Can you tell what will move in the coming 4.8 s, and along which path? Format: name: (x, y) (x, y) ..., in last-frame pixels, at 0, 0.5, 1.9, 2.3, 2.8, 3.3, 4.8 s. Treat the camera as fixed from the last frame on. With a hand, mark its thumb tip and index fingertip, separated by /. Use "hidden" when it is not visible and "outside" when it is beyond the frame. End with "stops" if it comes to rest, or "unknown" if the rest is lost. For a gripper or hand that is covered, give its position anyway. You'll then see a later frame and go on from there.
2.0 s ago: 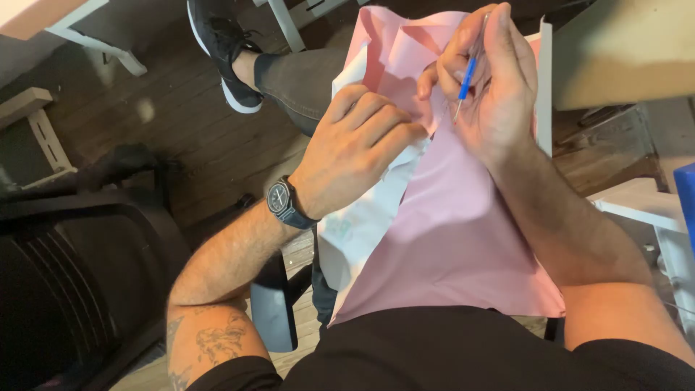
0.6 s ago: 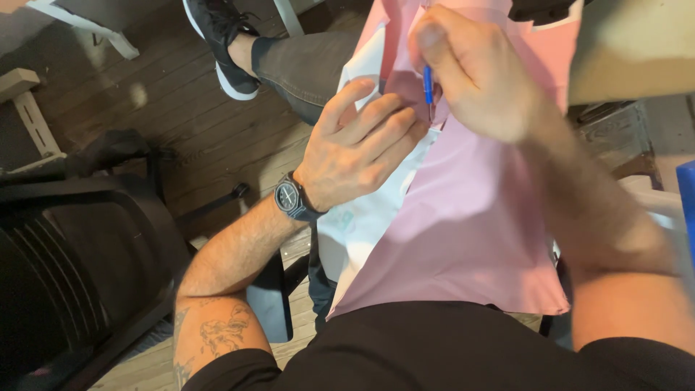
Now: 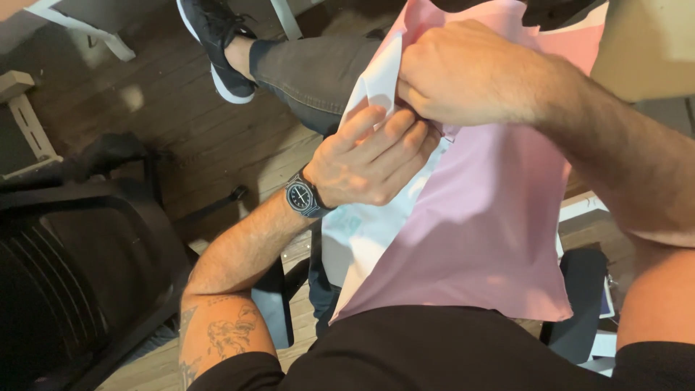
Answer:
pink fabric bag with white lining: (458, 174) (466, 172) (456, 160) (463, 164) (458, 170) stops
blue-handled seam ripper: (436, 79) (450, 74) (499, 76) (438, 65) (430, 91) stops
left hand: (408, 130)/(426, 126) (410, 139)/(434, 132) (435, 131)/(424, 125) (421, 138)/(441, 127) (414, 137)/(438, 137) (408, 143)/(436, 139) (413, 146)/(440, 142)
right hand: (416, 88)/(432, 97) (450, 15)/(440, 51) (569, 37)/(534, 64) outside/(421, 31) (416, 48)/(396, 21) (411, 49)/(396, 39) (414, 55)/(413, 71)

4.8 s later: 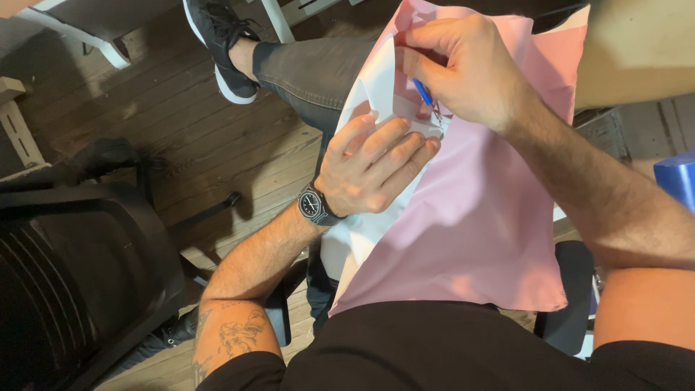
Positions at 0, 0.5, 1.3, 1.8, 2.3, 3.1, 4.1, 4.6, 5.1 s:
pink fabric bag with white lining: (454, 168) (455, 169) (451, 171) (442, 167) (440, 163) (438, 165) (445, 164) (446, 164) (454, 166)
blue-handled seam ripper: (422, 92) (425, 91) (431, 89) (424, 92) (415, 93) (411, 111) (404, 100) (401, 98) (424, 110)
left hand: (406, 143)/(432, 137) (408, 141)/(434, 138) (404, 141)/(417, 135) (394, 142)/(412, 138) (393, 146)/(417, 142) (397, 147)/(412, 133) (393, 149)/(418, 141) (394, 151)/(417, 144) (396, 164)/(416, 156)
right hand: (402, 54)/(401, 70) (407, 50)/(396, 58) (431, 40)/(416, 39) (440, 18)/(423, 26) (401, 51)/(396, 20) (410, 91)/(405, 70) (410, 96)/(391, 62) (407, 103)/(390, 70) (418, 102)/(400, 63)

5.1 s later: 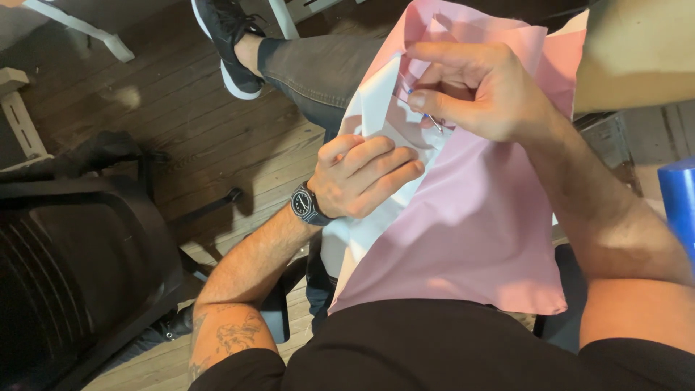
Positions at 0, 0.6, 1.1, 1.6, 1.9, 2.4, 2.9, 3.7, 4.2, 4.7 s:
pink fabric bag with white lining: (454, 168) (450, 168) (449, 168) (450, 169) (449, 171) (457, 154) (463, 155) (463, 159) stops
blue-handled seam ripper: (426, 113) (404, 99) (403, 101) (400, 107) (395, 111) (423, 93) (455, 73) (439, 75) (435, 86) (440, 79)
left hand: (396, 165)/(417, 158) (395, 165)/(413, 161) (393, 166)/(413, 161) (394, 169)/(412, 163) (394, 171)/(407, 157) (416, 133)/(429, 133) (419, 126)/(437, 124) (418, 127)/(429, 128) (416, 121)/(432, 122) (410, 130)/(432, 121)
right hand: (420, 105)/(403, 66) (411, 110)/(403, 83) (410, 111)/(401, 88) (408, 118)/(402, 96) (402, 120)/(391, 105) (463, 53)/(449, 33) (459, 83)/(458, 26) (437, 87)/(431, 27) (434, 100)/(424, 44) (436, 94)/(434, 34)

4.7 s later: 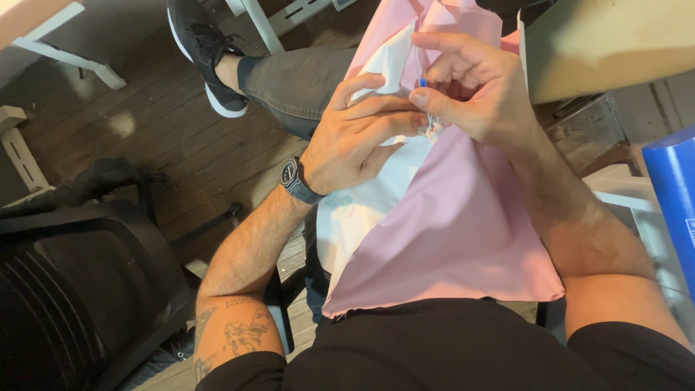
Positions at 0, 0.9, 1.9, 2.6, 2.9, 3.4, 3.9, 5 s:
pink fabric bag with white lining: (445, 163) (449, 167) (451, 182) (457, 196) (455, 202) (455, 214) (452, 206) (482, 212)
blue-handled seam ripper: (424, 85) (427, 89) (432, 108) (438, 134) (439, 130) (461, 132) (482, 134) hidden
left hand: (397, 134)/(416, 125) (406, 136)/(419, 126) (409, 150)/(420, 134) (421, 153)/(439, 147) (422, 157)/(439, 153) (443, 158)/(457, 154) (439, 150)/(451, 143) (484, 156)/(491, 159)
right hand: (420, 99)/(417, 42) (426, 100)/(422, 51) (429, 107)/(427, 67) (435, 117)/(434, 87) (431, 129)/(432, 93) (448, 132)/(458, 93) (470, 143)/(489, 102) (490, 137)/(507, 89)

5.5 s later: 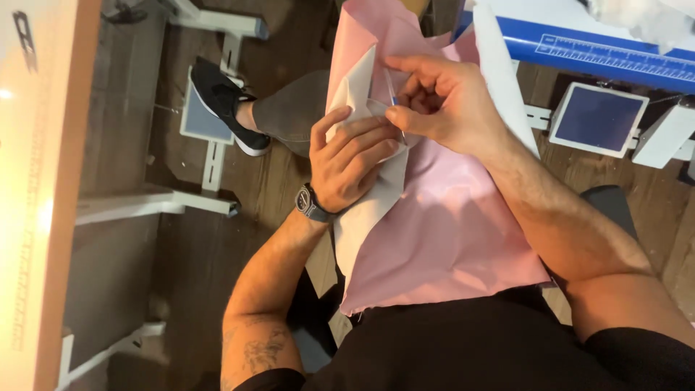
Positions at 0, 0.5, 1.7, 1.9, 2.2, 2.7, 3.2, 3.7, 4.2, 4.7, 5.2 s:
pink fabric bag with white lining: (429, 174) (424, 171) (431, 174) (431, 166) (426, 168) (421, 168) (418, 168) (421, 168) (427, 160) (414, 162) (413, 163)
blue-handled seam ripper: (394, 103) (395, 109) (389, 116) (419, 71) (395, 101) (389, 107) (385, 106) (382, 113) (396, 104) (393, 90) (385, 103)
left hand: (384, 142)/(389, 140) (384, 154)/(389, 151) (385, 157)/(392, 156) (387, 159)/(396, 156) (380, 159)/(391, 158) (376, 159)/(388, 161) (375, 161)/(388, 162) (376, 164)/(386, 163) (371, 166)/(384, 160) (373, 164)/(390, 143) (373, 157)/(385, 146)
right hand: (391, 115)/(388, 65) (391, 119)/(386, 72) (391, 127)/(384, 101) (409, 88)/(413, 61) (395, 108)/(389, 65) (391, 121)/(380, 74) (392, 116)/(376, 80) (391, 123)/(376, 98) (399, 113)/(386, 86) (400, 98)/(384, 57) (391, 113)/(378, 67)

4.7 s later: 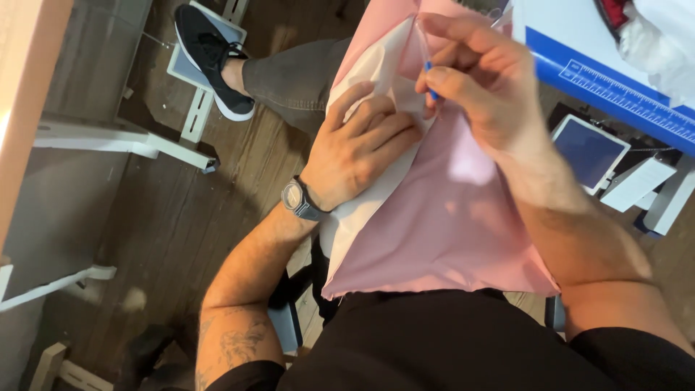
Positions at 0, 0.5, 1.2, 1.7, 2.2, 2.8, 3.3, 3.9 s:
pink fabric bag with white lining: (438, 152) (435, 153) (433, 157) (431, 161) (422, 171) (416, 176) (419, 190) (427, 159)
blue-handled seam ripper: (429, 68) (416, 82) (411, 87) hidden hidden hidden hidden hidden
left hand: (392, 148)/(415, 128) (393, 140)/(408, 130) (390, 137)/(403, 129) (383, 144)/(397, 133) (374, 147)/(387, 143) (370, 154)/(400, 137) (374, 152)/(398, 139) (385, 123)/(387, 118)
right hand: (435, 79)/(425, 29) (420, 94)/(415, 40) (415, 101)/(410, 48) (405, 100)/(398, 51) (387, 104)/(374, 59) (396, 91)/(381, 52) (400, 93)/(386, 53) (404, 99)/(412, 58)

